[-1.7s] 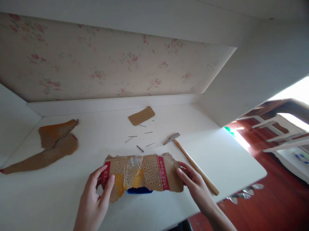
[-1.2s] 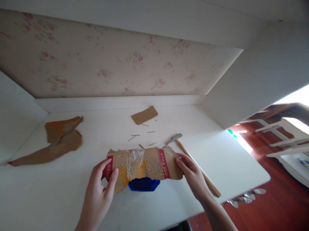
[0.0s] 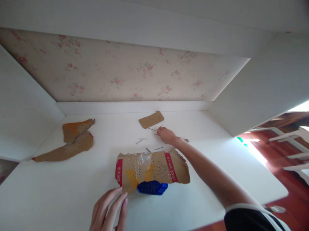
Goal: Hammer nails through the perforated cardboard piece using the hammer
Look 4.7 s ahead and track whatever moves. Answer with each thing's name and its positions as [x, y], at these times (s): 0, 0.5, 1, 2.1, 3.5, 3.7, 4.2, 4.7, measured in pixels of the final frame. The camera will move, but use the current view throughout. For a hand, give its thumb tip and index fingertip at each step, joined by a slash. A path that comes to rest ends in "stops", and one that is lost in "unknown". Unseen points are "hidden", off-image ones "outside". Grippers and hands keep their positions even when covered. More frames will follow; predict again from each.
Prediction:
perforated cardboard with red stripes: [151, 168] [151, 168] [153, 168] [155, 168] stops
thin metal nail: [157, 134] [181, 138] hidden [202, 155] [197, 154] [199, 154] [194, 164] [173, 168]
left hand: [124, 202]/[127, 193] [126, 195]/[130, 186] [122, 176]/[115, 166] [146, 188]/[149, 183] [168, 187]/[173, 175] stops
right hand: [156, 136]/[156, 132] [183, 141]/[179, 140] [187, 167]/[188, 157] [198, 166]/[200, 157] [191, 167]/[195, 155] [192, 167]/[196, 155] [195, 172]/[192, 164] [177, 169]/[172, 167]

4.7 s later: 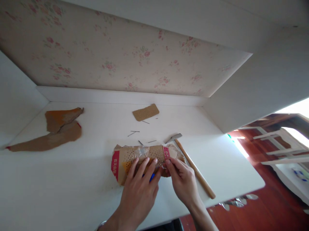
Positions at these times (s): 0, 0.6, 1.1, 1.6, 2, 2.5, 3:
wooden-handled hammer: [190, 161] [190, 161] [190, 161] [190, 161] [190, 161] [190, 161] [192, 154]
left hand: [158, 180]/[164, 168] [160, 180]/[164, 168] [160, 172]/[160, 162] [163, 164]/[166, 158] [161, 162]/[164, 163] [164, 162]/[166, 167] [163, 161]/[165, 164]
right hand: [167, 162]/[163, 160] [166, 164]/[160, 163] [163, 163]/[158, 166] [164, 164]/[159, 168] [163, 165]/[158, 165] [189, 159]/[193, 153] [193, 157]/[189, 163]

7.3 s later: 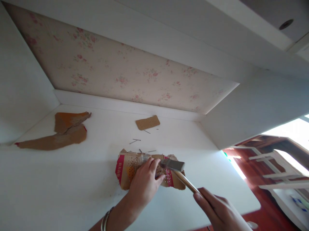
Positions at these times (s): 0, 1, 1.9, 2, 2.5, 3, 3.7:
wooden-handled hammer: [189, 184] [185, 180] [186, 179] [183, 182] [200, 170] [194, 169] [189, 170]
left hand: [162, 175]/[160, 161] [161, 176]/[158, 151] [162, 177]/[157, 150] [162, 178]/[157, 150] [161, 176]/[158, 152] [142, 175]/[144, 166] [122, 174]/[112, 162]
right hand: [195, 194]/[201, 212] [195, 191]/[197, 200] [195, 189]/[196, 201] [194, 191]/[197, 204] [204, 179]/[207, 194] [196, 172]/[194, 176] [189, 174]/[188, 175]

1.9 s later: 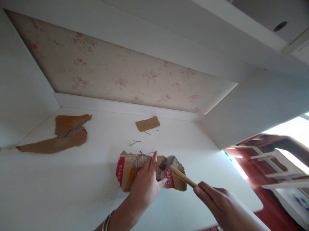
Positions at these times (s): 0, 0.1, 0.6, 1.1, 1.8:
wooden-handled hammer: [187, 180] [184, 184] [201, 171] [195, 170] [190, 171]
left hand: [163, 179]/[158, 151] [163, 179]/[158, 152] [162, 178]/[159, 154] [143, 177]/[145, 168] [123, 176]/[113, 165]
right hand: [196, 191]/[198, 203] [196, 193]/[199, 206] [205, 180]/[209, 195] [197, 174]/[195, 177] [191, 175]/[190, 177]

